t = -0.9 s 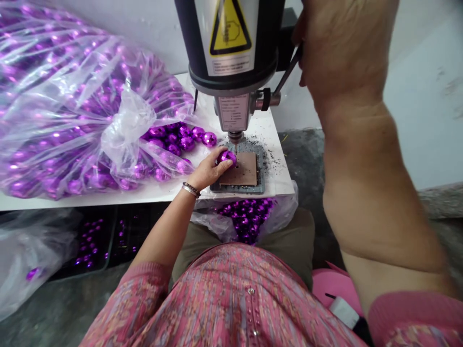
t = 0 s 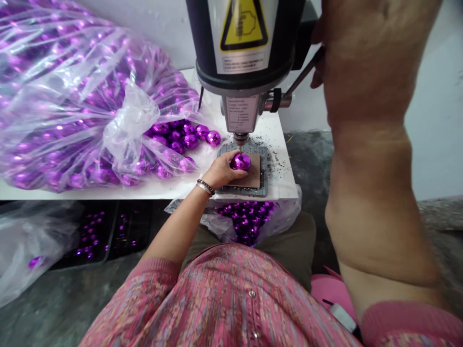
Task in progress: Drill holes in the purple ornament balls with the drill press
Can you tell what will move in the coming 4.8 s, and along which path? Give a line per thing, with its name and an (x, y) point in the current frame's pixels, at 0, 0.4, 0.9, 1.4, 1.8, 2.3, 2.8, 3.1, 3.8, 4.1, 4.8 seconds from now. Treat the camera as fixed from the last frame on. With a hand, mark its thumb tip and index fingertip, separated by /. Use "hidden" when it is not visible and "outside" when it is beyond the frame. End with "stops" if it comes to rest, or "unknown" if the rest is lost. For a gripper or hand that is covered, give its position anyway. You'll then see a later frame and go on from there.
drill press lever with red knob: (318, 56) (309, 121) (292, 127) (307, 92) (326, 52) (323, 60) (319, 68) (317, 70) (320, 76) (317, 79) (297, 122)
purple ornament ball: (242, 163) (242, 163) (242, 164) (241, 162) (252, 196) hidden hidden hidden hidden hidden hidden
purple ornament ball: (213, 139) (213, 139) (213, 139) (213, 139) (213, 139) (215, 138) (221, 153) (226, 155) (235, 159) (243, 162) (243, 162)
left hand: (245, 174)/(243, 153) (245, 173)/(244, 154) (245, 174)/(244, 153) (246, 174)/(243, 153) (246, 193)/(247, 168) (219, 142)/(212, 133) (225, 163)/(223, 143) (233, 163)/(229, 147) (238, 164)/(238, 157) (243, 171)/(244, 152) (244, 171)/(243, 153)
right hand: outside/(325, 14) (306, 119)/(298, 127) (289, 146)/(278, 142) unknown

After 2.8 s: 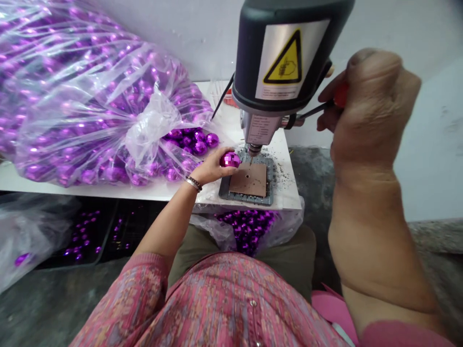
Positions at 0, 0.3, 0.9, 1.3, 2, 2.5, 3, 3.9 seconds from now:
drill press lever with red knob: (336, 98) (337, 101) (340, 106) (335, 107) (312, 139) (299, 147) (320, 126) (332, 109)
purple ornament ball: (231, 160) (236, 163) (244, 167) (250, 170) (250, 171) (251, 172) (250, 171) hidden
left hand: (234, 170)/(233, 151) (243, 170)/(239, 155) (246, 172)/(246, 165) (251, 179)/(252, 161) (251, 179)/(251, 162) (251, 181)/(252, 162) (254, 180)/(252, 172) (207, 154)/(201, 145)
right hand: (378, 29)/(328, 93) (428, 10)/(336, 94) unknown

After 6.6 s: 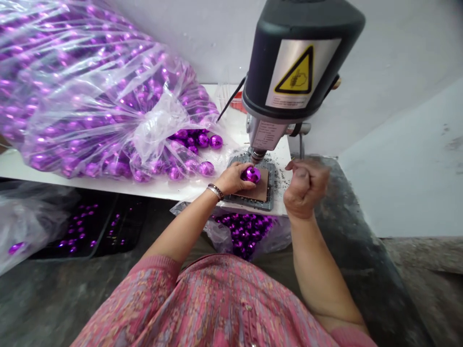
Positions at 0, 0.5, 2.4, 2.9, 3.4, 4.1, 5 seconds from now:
drill press lever with red knob: (302, 154) (331, 129) (331, 134) (331, 136) (332, 135) (331, 133) (338, 123)
purple ornament ball: (216, 142) (216, 142) (216, 142) (216, 142) (218, 144) (234, 169) (251, 174)
left hand: (252, 185)/(254, 166) (253, 184)/(254, 168) (143, 211)/(145, 205) (194, 166)/(197, 156) (218, 151)/(219, 139) (231, 162)/(236, 168) (252, 183)/(251, 167)
right hand: (300, 171)/(293, 163) (359, 106)/(322, 132) (364, 106)/(331, 134) (363, 111)/(326, 136) (362, 108)/(323, 133) (359, 105)/(331, 132) (364, 84)/(344, 116)

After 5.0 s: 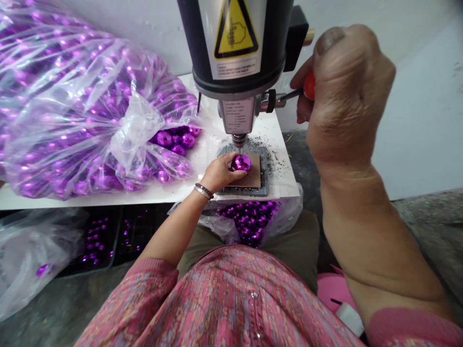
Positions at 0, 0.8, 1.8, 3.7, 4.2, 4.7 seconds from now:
drill press lever with red knob: (306, 89) (290, 114) (280, 135) hidden hidden hidden
purple ornament ball: (241, 164) (240, 164) (239, 165) (161, 278) hidden hidden
left hand: (244, 173)/(240, 157) (244, 173)/(242, 160) (244, 174)/(242, 159) (211, 242)/(165, 198) unknown
right hand: (324, 32)/(312, 79) (299, 114)/(293, 126) (270, 159)/(271, 144) unknown

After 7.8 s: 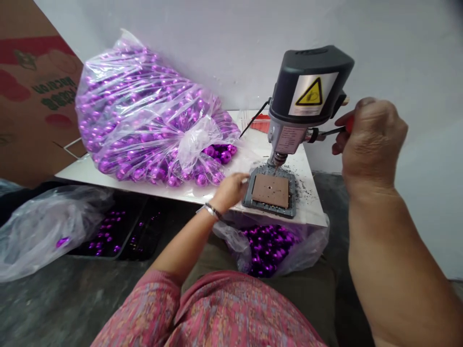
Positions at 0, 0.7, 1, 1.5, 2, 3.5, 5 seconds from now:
purple ornament ball: hidden (239, 156) (257, 169) (266, 178) (273, 182) (271, 185) hidden
purple ornament ball: hidden hidden (235, 168) (235, 168) (235, 168) (235, 168) (263, 178)
left hand: (246, 183)/(250, 177) (242, 160)/(239, 152) (259, 166)/(258, 167) (270, 185)/(267, 175) (277, 191)/(275, 176) (275, 194)/(274, 178) (268, 181)/(267, 174)

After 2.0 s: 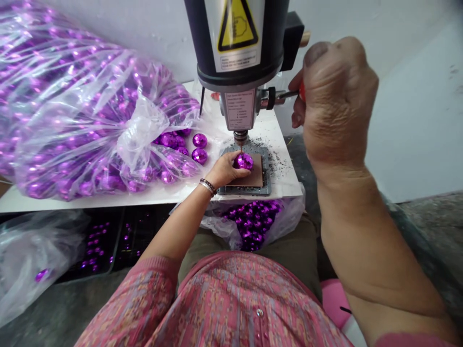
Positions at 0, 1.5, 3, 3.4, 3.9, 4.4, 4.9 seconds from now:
drill press lever with red knob: (300, 93) (303, 85) (301, 93) (299, 95) (298, 98) (297, 102) (290, 111)
purple ornament ball: (200, 156) (200, 156) (232, 161) (234, 161) (242, 164) stops
left hand: (249, 172)/(246, 155) (247, 176)/(244, 157) (237, 163)/(236, 155) (240, 163)/(240, 157) (245, 173)/(242, 153) (249, 168)/(241, 153) (251, 170)/(243, 156)
right hand: (313, 42)/(310, 78) (324, 31)/(306, 77) (316, 45)/(313, 87) (321, 45)/(308, 83) (315, 56)/(307, 89) (315, 67)/(305, 95) (295, 115)/(291, 123)

